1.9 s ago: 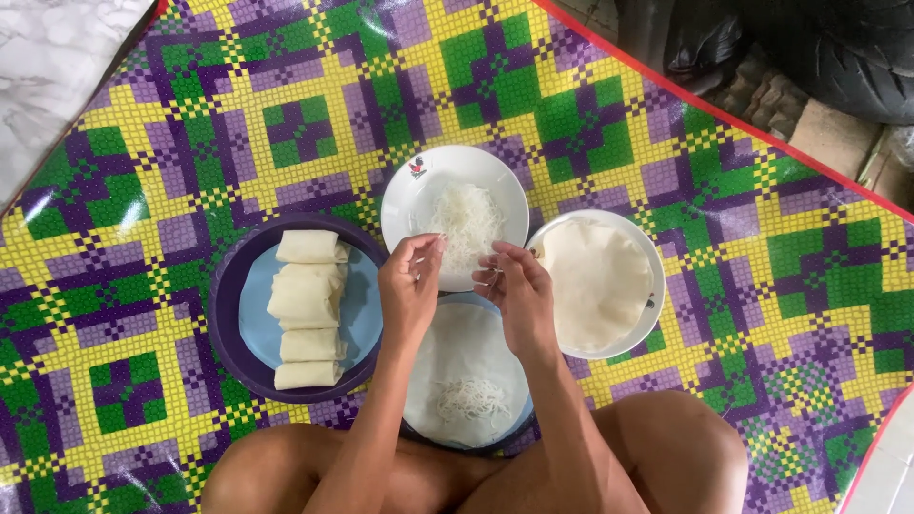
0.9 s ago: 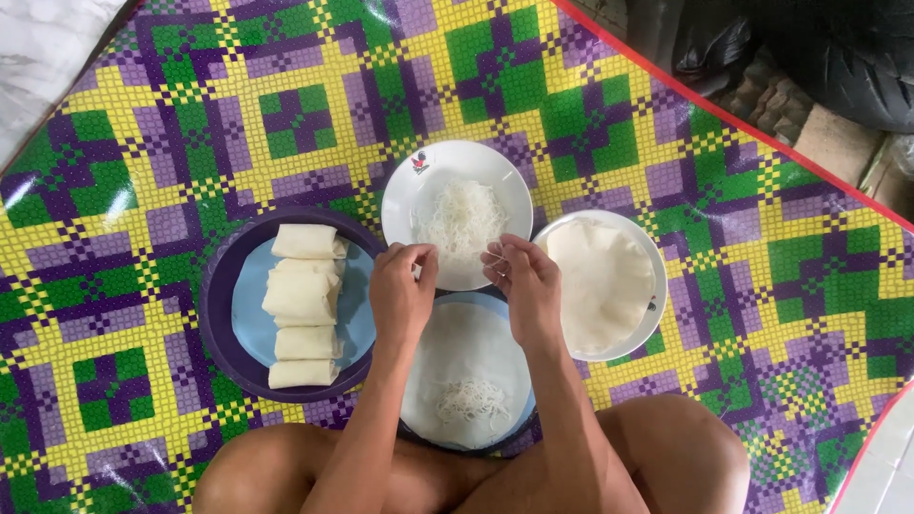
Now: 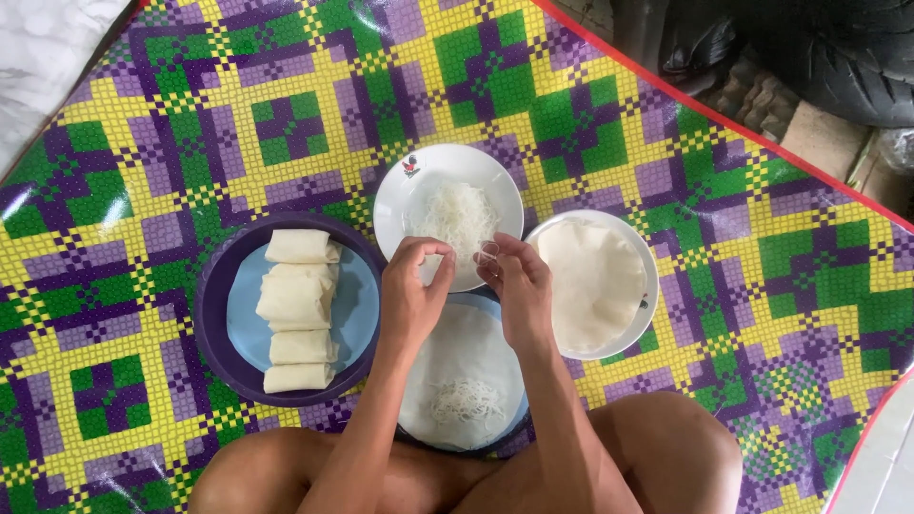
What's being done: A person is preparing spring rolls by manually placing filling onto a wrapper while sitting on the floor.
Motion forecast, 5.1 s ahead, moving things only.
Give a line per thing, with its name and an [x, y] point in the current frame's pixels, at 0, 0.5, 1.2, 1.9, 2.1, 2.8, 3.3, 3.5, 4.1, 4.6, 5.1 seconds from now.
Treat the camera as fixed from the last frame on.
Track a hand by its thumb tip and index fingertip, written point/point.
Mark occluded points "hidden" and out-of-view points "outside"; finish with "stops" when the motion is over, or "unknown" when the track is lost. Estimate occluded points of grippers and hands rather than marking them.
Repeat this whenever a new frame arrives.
small heap of shredded white filling: [466, 400] [466, 400] [466, 400] [466, 400] [466, 400] [463, 389] [465, 378] [469, 374] stops
left hand: [452, 254]/[450, 254] [461, 254]/[460, 248] [443, 361]/[439, 348] [458, 395]/[454, 393] [462, 388]/[462, 386] [429, 380]/[427, 357] [444, 380]/[449, 369] [453, 383]/[458, 368] [448, 382]/[459, 376] [443, 383]/[453, 363] [466, 380]/[461, 371]
right hand: [504, 254]/[493, 233] [502, 259]/[488, 238] [494, 359]/[473, 334] [512, 369]/[496, 352] [508, 368]/[492, 352] [485, 399]/[469, 372] [489, 379]/[474, 358] [493, 384]/[478, 357] [504, 381]/[485, 357] [486, 399]/[478, 354] [493, 374]/[488, 362]

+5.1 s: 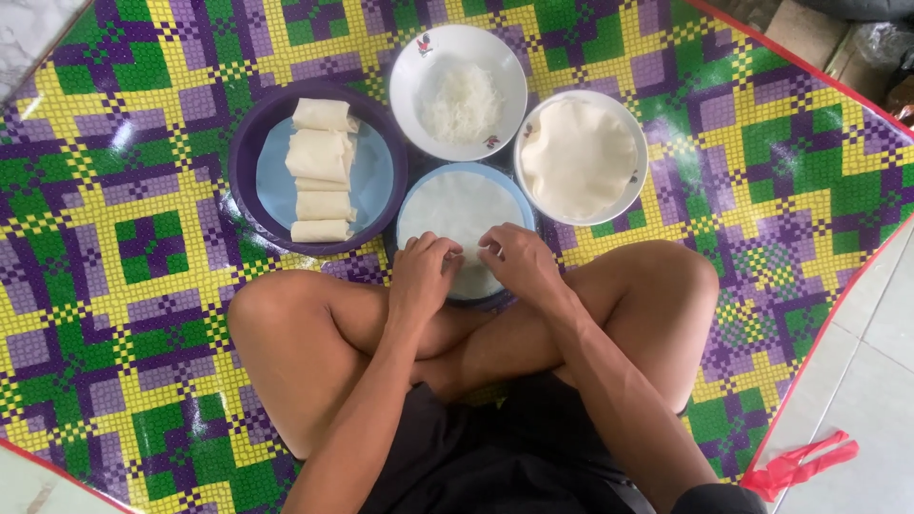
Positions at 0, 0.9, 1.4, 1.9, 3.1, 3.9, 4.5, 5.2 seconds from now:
left hand: [463, 259]/[459, 254] [411, 243]/[395, 230] [412, 234]/[407, 235] [421, 246]/[401, 211] [448, 244]/[444, 244] [437, 231]/[444, 228] [447, 207]/[444, 213] [462, 171]/[440, 178]
right hand: [486, 252]/[483, 243] [522, 236]/[524, 220] [515, 232]/[523, 221] [516, 246]/[522, 225] [494, 239]/[486, 239] [488, 236]/[481, 242] [490, 199]/[483, 208] [483, 159]/[481, 169]

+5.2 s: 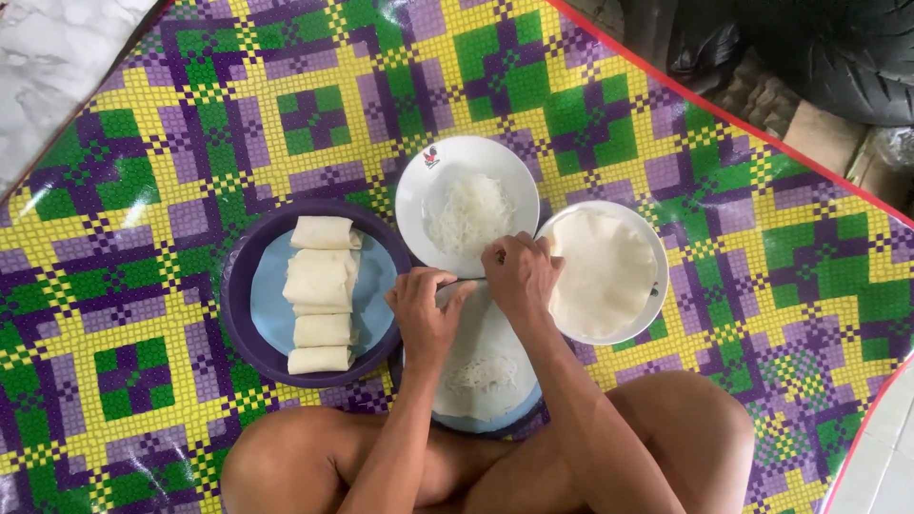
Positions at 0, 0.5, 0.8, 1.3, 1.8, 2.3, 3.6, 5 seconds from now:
left hand: [481, 280]/[456, 286] [472, 293]/[456, 292] [461, 307]/[452, 299] [463, 336]/[459, 334] [453, 298]/[452, 289] [451, 265]/[453, 260] [453, 244]/[449, 260] [447, 372]/[446, 372]
right hand: [500, 249]/[497, 258] [520, 244]/[510, 244] [524, 293]/[511, 293] [507, 356]/[510, 356] [498, 287]/[493, 277] [478, 238]/[476, 237] [542, 217]/[536, 223] [492, 372]/[485, 365]

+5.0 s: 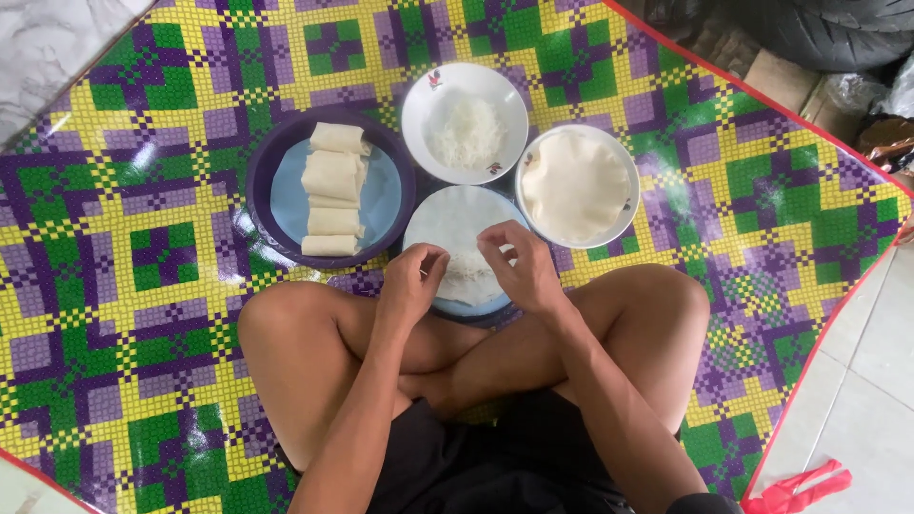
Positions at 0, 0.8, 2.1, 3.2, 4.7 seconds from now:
left hand: [447, 255]/[446, 260] [447, 251]/[445, 256] [463, 270]/[457, 251] [460, 266]/[458, 255] [440, 228]/[442, 238]
right hand: [486, 244]/[480, 241] [489, 240]/[484, 239] [493, 266]/[485, 243] [488, 266]/[477, 253] [495, 224]/[486, 230]

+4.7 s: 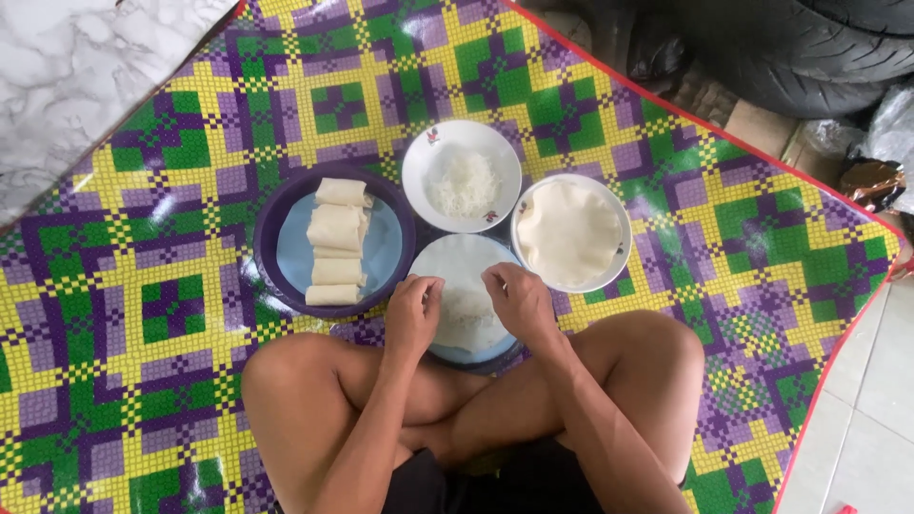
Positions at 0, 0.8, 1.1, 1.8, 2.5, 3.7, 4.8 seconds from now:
left hand: [439, 282]/[441, 290] [443, 214]/[449, 210] [440, 214]/[445, 208] [474, 220]/[464, 200] [449, 277]/[462, 269] [438, 311]/[440, 288] [452, 314]/[455, 300]
right hand: [493, 277]/[484, 283] [470, 208]/[468, 211] [480, 197]/[472, 200] [515, 200]/[509, 199] [481, 264]/[474, 266] [471, 315]/[467, 291] [477, 302]/[473, 291]

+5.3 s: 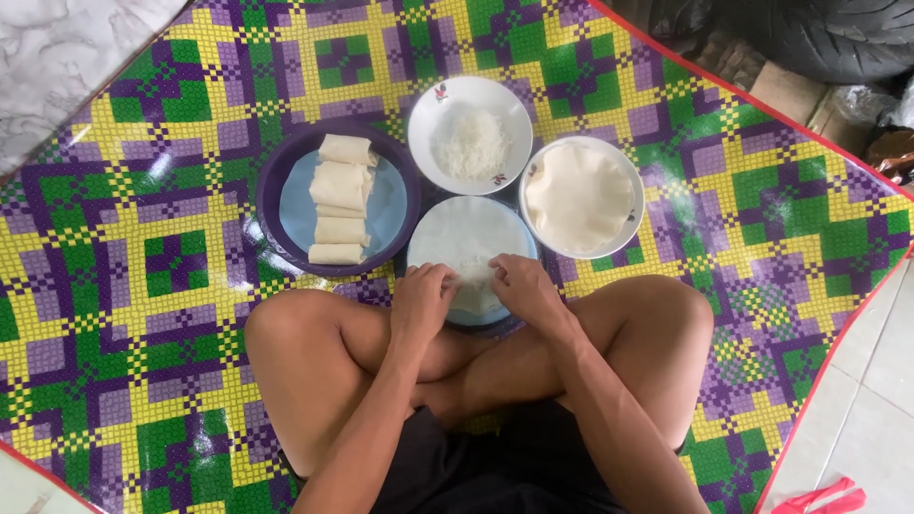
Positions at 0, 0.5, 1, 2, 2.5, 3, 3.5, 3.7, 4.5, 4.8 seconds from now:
left hand: [458, 288]/[454, 280] [460, 286]/[458, 265] [432, 269]/[429, 273] [429, 270]/[402, 244] [425, 275]/[406, 249] [466, 285]/[467, 267] [459, 273]/[460, 264] [466, 274]/[460, 266] [451, 196]/[454, 197] [456, 183]/[460, 182]
right hand: [499, 276]/[491, 264] [488, 277]/[480, 250] [528, 250]/[528, 255] [513, 265]/[530, 251] [510, 267]/[517, 264] [493, 277]/[489, 264] [483, 264]/[483, 262] [483, 267]/[481, 259] [501, 190]/[500, 187] [494, 181]/[496, 187]

